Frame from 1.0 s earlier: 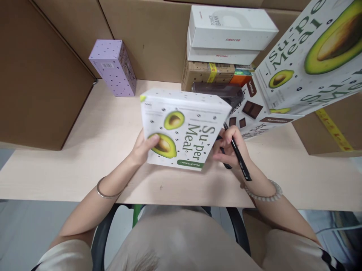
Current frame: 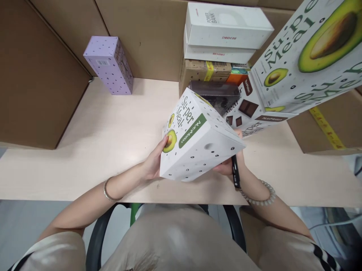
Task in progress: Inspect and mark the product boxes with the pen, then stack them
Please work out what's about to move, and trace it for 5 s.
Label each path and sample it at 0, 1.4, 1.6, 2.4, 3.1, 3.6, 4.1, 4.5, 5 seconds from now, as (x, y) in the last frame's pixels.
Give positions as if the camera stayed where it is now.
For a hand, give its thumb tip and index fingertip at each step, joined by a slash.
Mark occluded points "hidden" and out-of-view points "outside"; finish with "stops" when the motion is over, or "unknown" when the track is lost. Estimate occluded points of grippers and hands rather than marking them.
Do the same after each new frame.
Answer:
white avocado Super Meal box: (195, 137) (190, 144) (190, 141) (191, 136) (190, 135) (189, 134) (144, 101) (153, 92) (168, 73)
black pen: (235, 170) (266, 155) (303, 159) (287, 132) (276, 130) (284, 131) (216, 176) (204, 174) (202, 171)
left hand: (169, 134)/(192, 144) (170, 154)/(165, 126) (173, 155)/(164, 123) (176, 155)/(165, 122) (176, 156)/(166, 123) (176, 150)/(166, 124) (152, 126)/(129, 102) (164, 119)/(137, 104) (172, 97)/(157, 82)
right hand: (210, 171)/(225, 142) (249, 129)/(236, 121) (254, 128)/(248, 132) (213, 124)/(225, 136) (210, 120)/(225, 136) (211, 121)/(224, 131) (189, 157)/(192, 166) (183, 161)/(185, 167) (182, 161)/(186, 166)

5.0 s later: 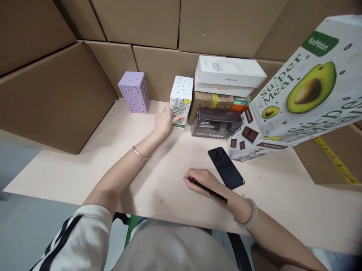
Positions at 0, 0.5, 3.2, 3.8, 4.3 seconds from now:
purple dotted box: (135, 92) (135, 92) (182, 170) (178, 167) (176, 143)
black pen: (206, 190) (207, 187) (210, 177) (212, 181) (223, 197)
left hand: (182, 117)/(171, 105) (169, 108)/(161, 100) (159, 170)/(179, 151) (161, 154)/(174, 163) (154, 144)/(169, 142)
right hand: (188, 177)/(191, 183) (188, 179)/(191, 184) (196, 177)/(204, 149) (198, 176)/(199, 164) (202, 180)/(200, 161)

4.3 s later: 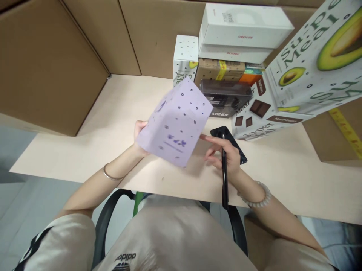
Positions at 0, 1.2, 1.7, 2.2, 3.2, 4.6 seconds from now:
purple dotted box: (175, 123) (199, 151) (195, 145) (189, 135) (187, 130) (192, 140)
black pen: (225, 173) hidden hidden (243, 165) (250, 114) (215, 162)
left hand: (151, 122)/(168, 121) (173, 186)/(170, 133) (181, 180)/(179, 129) (173, 168)/(172, 130) (184, 159)/(178, 122) (181, 168)/(180, 125)

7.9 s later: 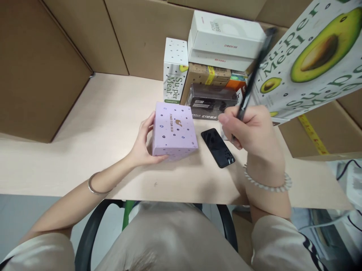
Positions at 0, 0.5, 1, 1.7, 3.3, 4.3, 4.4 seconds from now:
purple dotted box: (174, 132) (166, 123) (164, 119) (161, 113) (163, 117) (158, 109) (157, 108)
black pen: (255, 75) (192, 141) (181, 133) stops
black smartphone: (218, 148) (218, 148) (217, 148) (217, 142) (230, 146) (206, 142) (206, 142)
left hand: (166, 164)/(155, 115) (157, 154)/(145, 104) (161, 148)/(143, 104) (161, 144)/(134, 101) (161, 144)/(140, 103) unknown
right hand: (208, 120)/(233, 137) (186, 141)/(194, 148) (210, 150)/(226, 149) (202, 150)/(210, 134) (200, 162)/(219, 133) (201, 150)/(208, 136) (201, 149)/(210, 136)

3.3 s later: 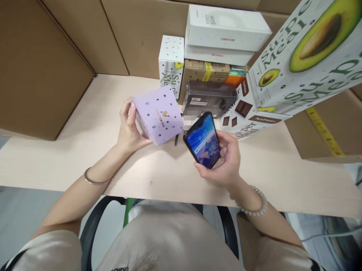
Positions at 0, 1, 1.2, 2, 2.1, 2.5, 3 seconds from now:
purple dotted box: (158, 115) (153, 108) (152, 106) (167, 98) (170, 96) (172, 97) (169, 91)
black pen: (176, 139) (176, 139) (176, 139) (176, 139) (176, 139) (177, 128) (276, 170)
right hand: (193, 161)/(213, 131) (199, 149)/(207, 135) (199, 148)/(208, 135) (198, 149)/(212, 142) (190, 148)/(205, 142) (180, 133)/(184, 138) (219, 151)/(218, 154)

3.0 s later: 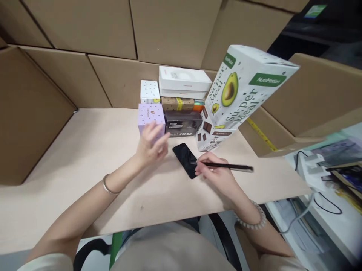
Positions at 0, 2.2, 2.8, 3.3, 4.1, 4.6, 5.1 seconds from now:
black pen: (223, 166) (212, 174) (208, 171) (207, 175) (218, 182) (214, 175) (211, 168)
white avocado Super Meal box: (242, 89) (180, 150) (174, 162) (180, 151) (185, 171) (192, 173) (164, 154)
right hand: (198, 162)/(198, 165) (190, 170)/(198, 155) (190, 181)/(206, 161) (191, 169)/(189, 145) (196, 166)/(190, 158) unknown

